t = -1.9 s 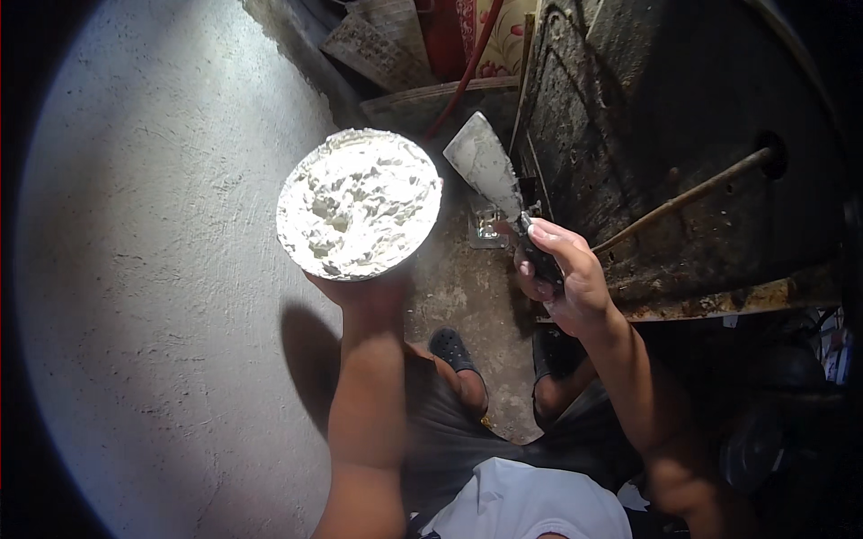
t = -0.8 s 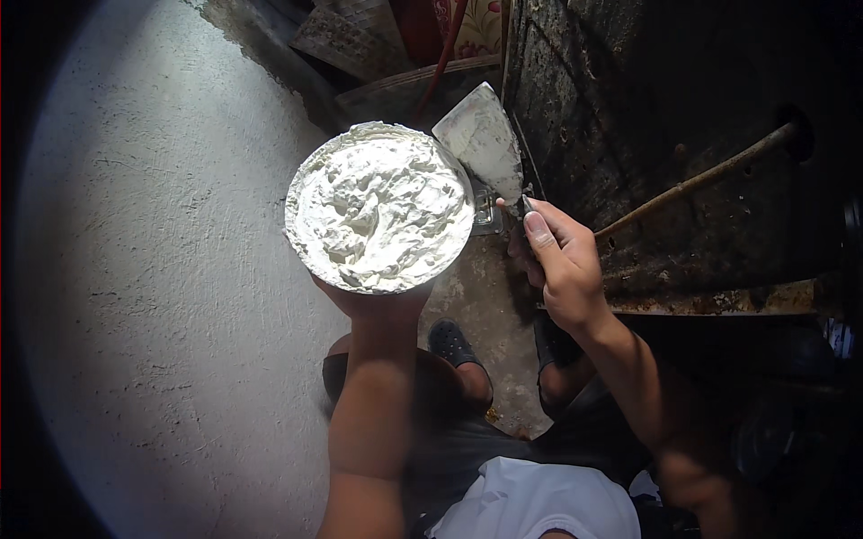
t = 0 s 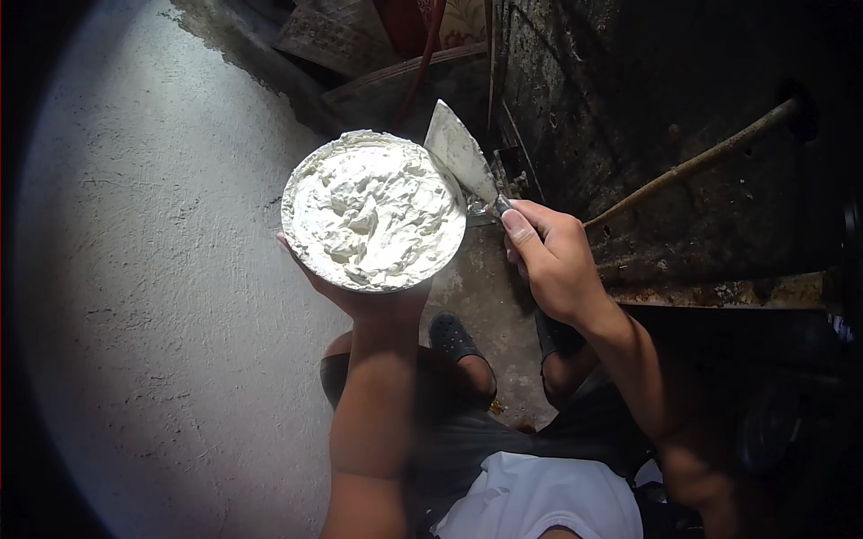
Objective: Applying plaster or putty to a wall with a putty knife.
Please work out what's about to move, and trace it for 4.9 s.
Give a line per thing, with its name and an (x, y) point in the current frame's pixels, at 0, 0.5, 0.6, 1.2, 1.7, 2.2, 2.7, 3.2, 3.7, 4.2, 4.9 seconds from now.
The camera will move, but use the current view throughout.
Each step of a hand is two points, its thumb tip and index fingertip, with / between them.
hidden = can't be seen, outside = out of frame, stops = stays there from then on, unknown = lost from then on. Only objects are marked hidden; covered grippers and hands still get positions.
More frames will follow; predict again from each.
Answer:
round tub of white putty: (374, 212) (371, 213) (372, 211) (351, 211) (327, 211) (345, 212) (347, 210) (343, 213) (339, 213) (348, 215) (327, 213)
putty knife with black handle: (488, 193) (480, 204) (480, 204) (464, 218) (484, 184) (488, 175) (493, 167) (482, 174) (477, 178) (468, 192) (467, 196)
left hand: (292, 248)/(338, 176) (286, 253)/(332, 177) (287, 247)/(339, 177) (273, 250)/(313, 184) (262, 239)/(307, 178) (268, 244)/(319, 177) (274, 237)/(323, 175) (269, 250)/(314, 183) (258, 249)/(307, 184) (268, 244)/(312, 185) (248, 252)/(296, 182)
right hand: (511, 216)/(504, 229) (503, 221)/(503, 235) (503, 222)/(506, 238) (489, 235)/(492, 248) (505, 214)/(510, 194) (508, 216)/(517, 179) (516, 212)/(528, 170) (506, 220)/(516, 177) (501, 221)/(511, 179) (498, 233)/(499, 196) (506, 234)/(497, 210)

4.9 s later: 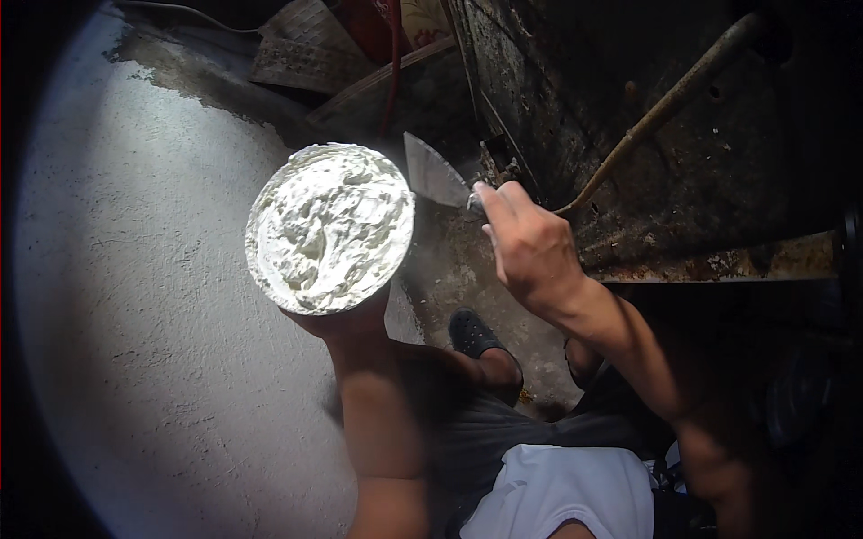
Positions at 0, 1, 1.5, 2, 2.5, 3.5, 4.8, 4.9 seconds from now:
round tub of white putty: (330, 229) (313, 231) (305, 232) hidden hidden (339, 224) (364, 221) (365, 221)
putty knife with black handle: (460, 194) (477, 180) (474, 183) (482, 172) (483, 176) (474, 181) (470, 194) (473, 193)
right hand: (503, 225)/(490, 203) (508, 211)/(509, 175) (503, 214)/(504, 180) (512, 207)/(515, 168) (506, 206)/(507, 172) (507, 218)/(508, 174) (501, 226)/(501, 186) (503, 226)/(502, 185)

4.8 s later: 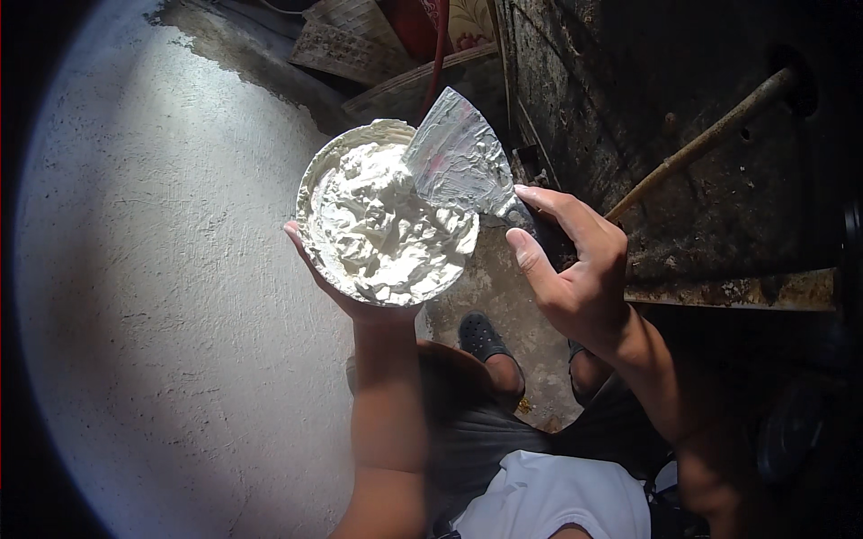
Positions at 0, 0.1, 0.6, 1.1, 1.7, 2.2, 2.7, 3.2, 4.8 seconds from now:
round tub of white putty: (386, 214) (386, 214) (375, 212) (367, 206) (401, 181) (398, 178) (393, 177) (397, 177) (397, 171)
putty knife with black handle: (496, 198) (499, 197) (487, 200) (455, 114) outside (184, 11) (181, 32) (176, 1) (175, 39)
left hand: (290, 233)/(353, 170) (291, 242)/(348, 172) (295, 245)/(350, 178) (302, 243)/(339, 179) (336, 215)/(384, 150) (330, 215)/(382, 151) (328, 211)/(378, 147) stops
right hand: (524, 233)/(528, 193) (525, 233)/(528, 192) (519, 226)/(510, 224) (495, 130)/(464, 137) (238, 5)/outside (196, 19)/(199, 6) (208, 38)/(209, 35) (182, 10)/(180, 26) (200, 49)/(198, 49)

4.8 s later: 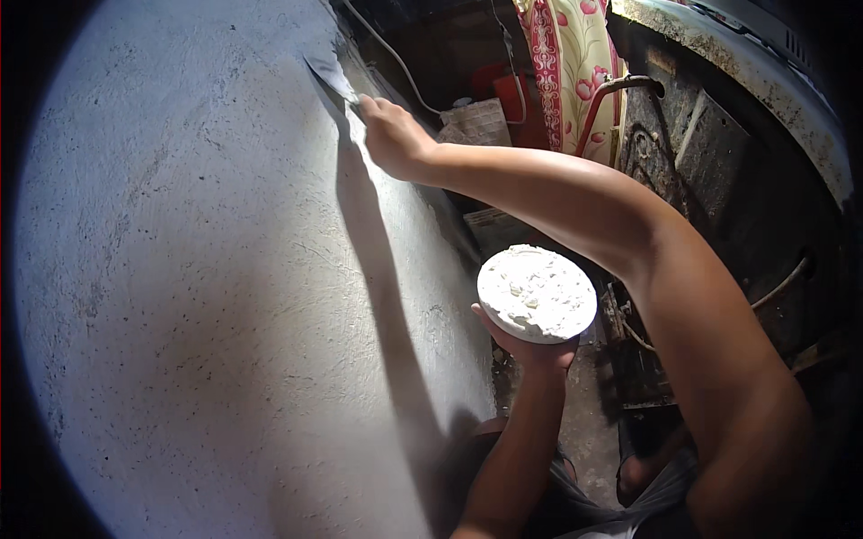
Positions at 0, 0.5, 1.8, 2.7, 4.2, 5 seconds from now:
round tub of white putty: (537, 294) (532, 296) (536, 298) (524, 299) (523, 316) (493, 323)
putty knife with black handle: (344, 92) (330, 80) (362, 87) (401, 98) (632, 347) (643, 337)
left hand: (471, 315)/(517, 271) (468, 320)/(516, 274) (471, 315)/(522, 266) (467, 315)/(508, 265) (478, 345)/(501, 290) (440, 341)/(478, 288)
right hand: (369, 117)/(363, 114) (359, 110)/(354, 109) (392, 106)/(386, 106) (423, 119)/(418, 109) (637, 367)/(637, 385) (657, 367)/(649, 349)

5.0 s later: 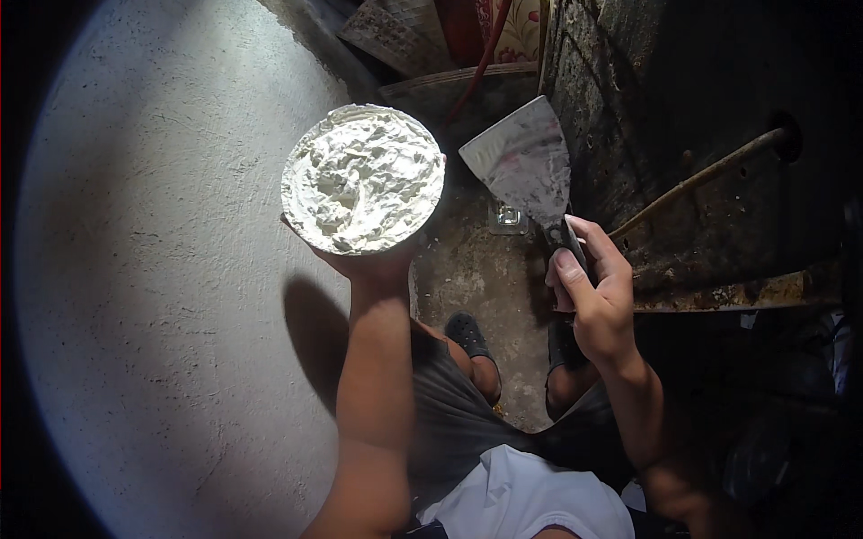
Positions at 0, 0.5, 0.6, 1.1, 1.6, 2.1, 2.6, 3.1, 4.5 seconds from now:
round tub of white putty: (364, 181) (379, 179) (383, 181) (396, 184) (415, 184) (429, 189) (423, 186) (397, 185) (405, 177)
putty knife with black handle: (545, 209) (542, 225) (543, 225) (537, 227) (543, 222) (543, 221) (534, 215) (520, 212) outside
left hand: (305, 199)/(347, 141) (308, 208)/(359, 142) (311, 211)/(367, 145) (328, 195)/(392, 133) (319, 210)/(383, 146) (341, 202)/(412, 150) (335, 205)/(409, 150) (322, 213)/(380, 150) (330, 206)/(389, 152)
right hand: (562, 250)/(556, 226) (559, 258)/(558, 254) (558, 258)/(559, 253) (553, 261)/(550, 254) (560, 254)/(559, 239) (559, 255)/(553, 249) (556, 244)/(539, 242) (558, 231)/(512, 232) outside

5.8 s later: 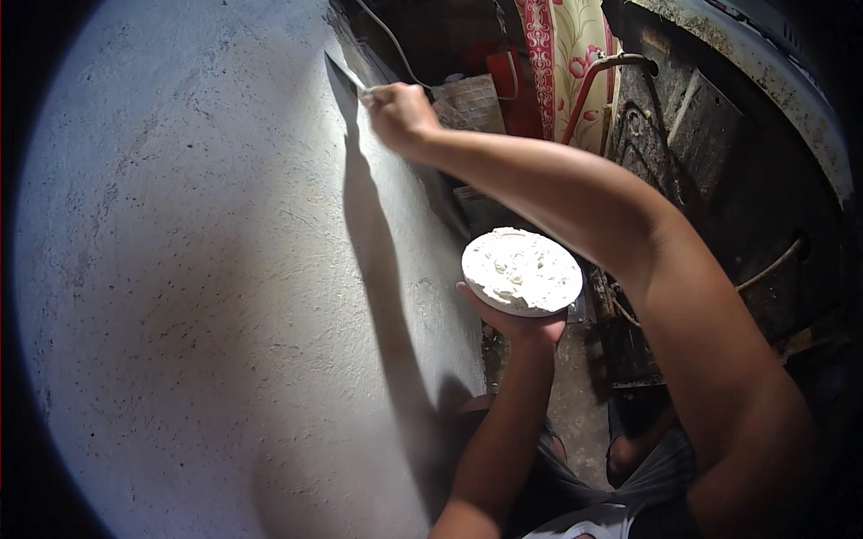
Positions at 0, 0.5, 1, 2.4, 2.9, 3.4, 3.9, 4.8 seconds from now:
round tub of white putty: (522, 272) (513, 274) (518, 270) (578, 299) (577, 300) (578, 297) (572, 286) (536, 300)
putty knife with black handle: (355, 84) (364, 54) (428, 108) (689, 371) (686, 372) (696, 367) (715, 351) (685, 302)
left hand: (460, 291)/(505, 242) (454, 291)/(495, 244) (459, 289)/(508, 237) (512, 285)/(576, 248) (507, 289)/(571, 245) (501, 292)/(569, 241) (501, 285)/(559, 230) (472, 318)/(518, 267)
right hand: (371, 97)/(372, 113) (372, 61)/(378, 62) (447, 119)/(447, 113) (692, 401)/(688, 383) (689, 398)/(688, 380) (699, 394)/(695, 376) (714, 382)/(715, 363) (679, 339)/(675, 314)

